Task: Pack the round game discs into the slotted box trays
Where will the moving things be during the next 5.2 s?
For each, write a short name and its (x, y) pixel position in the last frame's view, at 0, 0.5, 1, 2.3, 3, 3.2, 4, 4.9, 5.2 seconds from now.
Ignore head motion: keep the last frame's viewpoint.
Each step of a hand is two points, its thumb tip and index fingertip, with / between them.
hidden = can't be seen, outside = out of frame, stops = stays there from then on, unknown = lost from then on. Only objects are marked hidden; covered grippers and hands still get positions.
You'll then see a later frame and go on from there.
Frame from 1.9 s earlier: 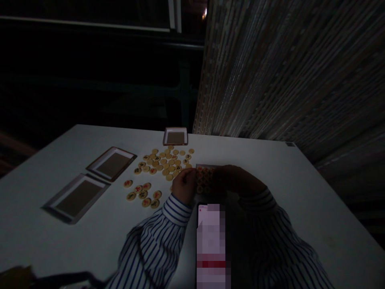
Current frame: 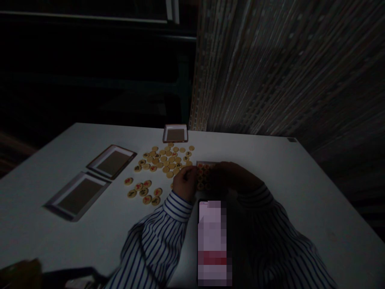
round wooden disc with dark character: hidden hidden hidden hidden (188, 153) (192, 151) (201, 154) (215, 159) (214, 159)
left hand: (195, 170)/(197, 169) (196, 170)/(197, 168) (191, 166)/(192, 165) (187, 158)/(188, 157) (189, 154)/(190, 149) (193, 153)/(194, 146) (205, 158)/(204, 153) (214, 159)/(217, 158) (214, 161)/(215, 157)

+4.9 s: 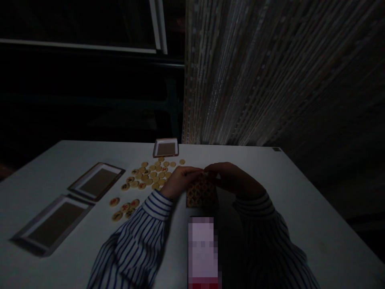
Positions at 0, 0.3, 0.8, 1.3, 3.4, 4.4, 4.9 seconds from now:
left hand: (202, 174)/(205, 172) (202, 175)/(204, 171) (202, 174)/(202, 173) (201, 173)/(202, 173) (192, 170)/(192, 169) stops

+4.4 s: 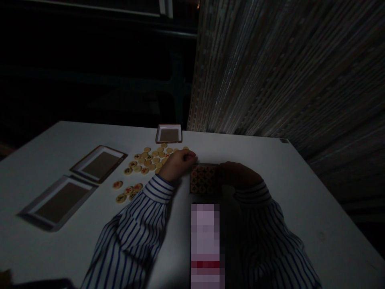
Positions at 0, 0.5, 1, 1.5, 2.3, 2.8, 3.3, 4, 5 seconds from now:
left hand: (197, 158)/(196, 158) (197, 158)/(196, 158) (196, 157)/(196, 158) (197, 157)/(197, 156) (197, 155)/(197, 153) (163, 154)/(163, 152) (119, 169)/(123, 167) (114, 178)/(121, 175) (114, 178)/(121, 175)
right hand: (217, 178)/(217, 176) (218, 173)/(218, 171) (221, 163)/(221, 163) (220, 158)/(220, 160) (220, 153)/(218, 154) (215, 151)/(212, 150) (198, 160)/(197, 159) (153, 183)/(154, 178) (140, 189)/(141, 185)

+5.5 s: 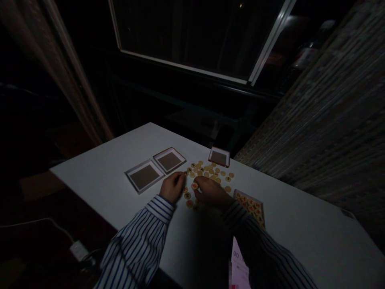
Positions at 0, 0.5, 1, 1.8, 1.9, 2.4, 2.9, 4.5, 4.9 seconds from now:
round wooden disc with red character: (195, 185) (203, 185) (212, 190) (227, 200) (228, 200) (236, 196) (243, 193) (247, 198) (247, 198)
left hand: (184, 176)/(186, 175) (197, 181)/(199, 181) (212, 187)/(212, 186) (226, 196)/(226, 194) (228, 196)/(227, 193) (241, 200)/(236, 193) (243, 189)/(241, 186) (244, 197)/(244, 195) (245, 197)/(244, 195)
right hand: (196, 189)/(195, 186) (204, 188)/(202, 183) (215, 195)/(210, 190) (230, 204)/(223, 200) (232, 204)/(225, 201) (242, 204)/(235, 201) (258, 204)/(252, 199) unknown

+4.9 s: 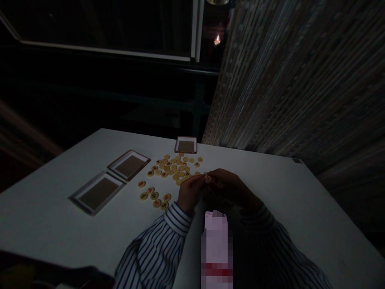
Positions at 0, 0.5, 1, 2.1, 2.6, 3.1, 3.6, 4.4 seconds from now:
round wooden disc with red character: (208, 179) (206, 179) (195, 186) (188, 188) hidden hidden hidden (189, 189)
left hand: (206, 179)/(207, 176) (170, 169)/(172, 168) (144, 173)/(146, 170) (140, 184)/(141, 181) (149, 175)/(150, 170) (155, 169)/(158, 163) (156, 169)/(160, 165) (166, 162)/(167, 155)
right hand: (209, 183)/(206, 179) (208, 181)/(206, 180) (197, 187)/(197, 185) (188, 189)/(190, 188) (183, 188)/(182, 183) (173, 180)/(174, 178) (172, 180)/(172, 177) (192, 166)/(190, 161)

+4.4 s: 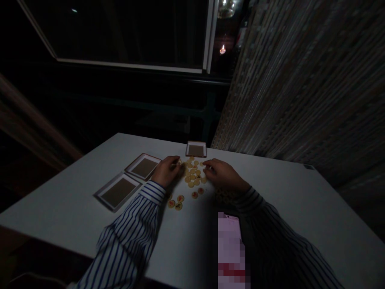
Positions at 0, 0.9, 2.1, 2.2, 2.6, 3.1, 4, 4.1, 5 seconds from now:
round wooden game disc: (178, 164) (201, 165) (220, 163) (221, 163) (224, 167) (227, 167) (232, 169) (233, 169) (233, 172)
left hand: (180, 165)/(180, 158) (205, 166)/(204, 161) (225, 165)/(223, 159) (225, 165)/(223, 160) (230, 168)/(226, 165) (230, 168)/(227, 167) (231, 171)/(231, 167) (231, 170)/(230, 167) (230, 172)/(230, 171)
right hand: (205, 169)/(203, 164) (230, 166)/(226, 161) (241, 165)/(238, 159) (240, 165)/(237, 159) (238, 170)/(234, 165) (237, 172)/(232, 167) (237, 172)/(231, 167) (236, 174)/(231, 168) (234, 178)/(231, 172)

